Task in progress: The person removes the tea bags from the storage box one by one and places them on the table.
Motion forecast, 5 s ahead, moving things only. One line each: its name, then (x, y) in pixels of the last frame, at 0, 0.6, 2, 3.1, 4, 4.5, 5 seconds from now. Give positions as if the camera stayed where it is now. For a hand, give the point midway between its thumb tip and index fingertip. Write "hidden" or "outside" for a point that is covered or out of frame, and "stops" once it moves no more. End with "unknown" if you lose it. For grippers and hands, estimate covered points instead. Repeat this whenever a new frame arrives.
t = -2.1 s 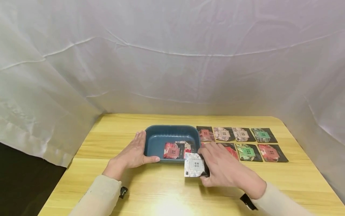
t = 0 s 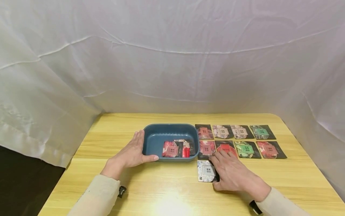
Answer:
pink-red and black tea bag: (172, 149) (172, 149) (171, 144) (172, 141) (189, 145) (207, 151) (226, 162)
right hand: (213, 172) (190, 148) (174, 146) (177, 144) (193, 145) (210, 151) (229, 163)

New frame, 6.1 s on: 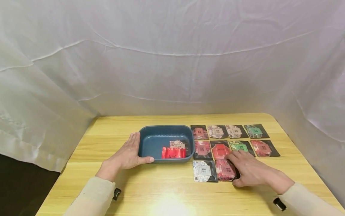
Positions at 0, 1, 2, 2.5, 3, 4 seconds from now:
shiny red tea packet: (174, 153) (167, 154) (169, 147) stops
right hand: (229, 170) (176, 160) (175, 145) (175, 146) (170, 148) (170, 148)

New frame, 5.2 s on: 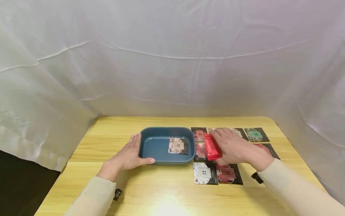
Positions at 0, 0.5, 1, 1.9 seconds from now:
shiny red tea packet: (212, 148) (242, 160) (251, 174) (250, 175)
right hand: (214, 146) (243, 160) (252, 174) (251, 173)

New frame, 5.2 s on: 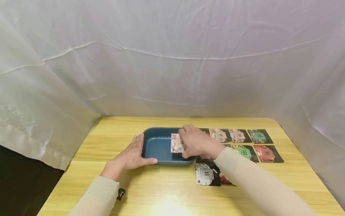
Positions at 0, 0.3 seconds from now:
pale pink floral tea bag: (179, 143) (187, 145)
right hand: (184, 147) (192, 147)

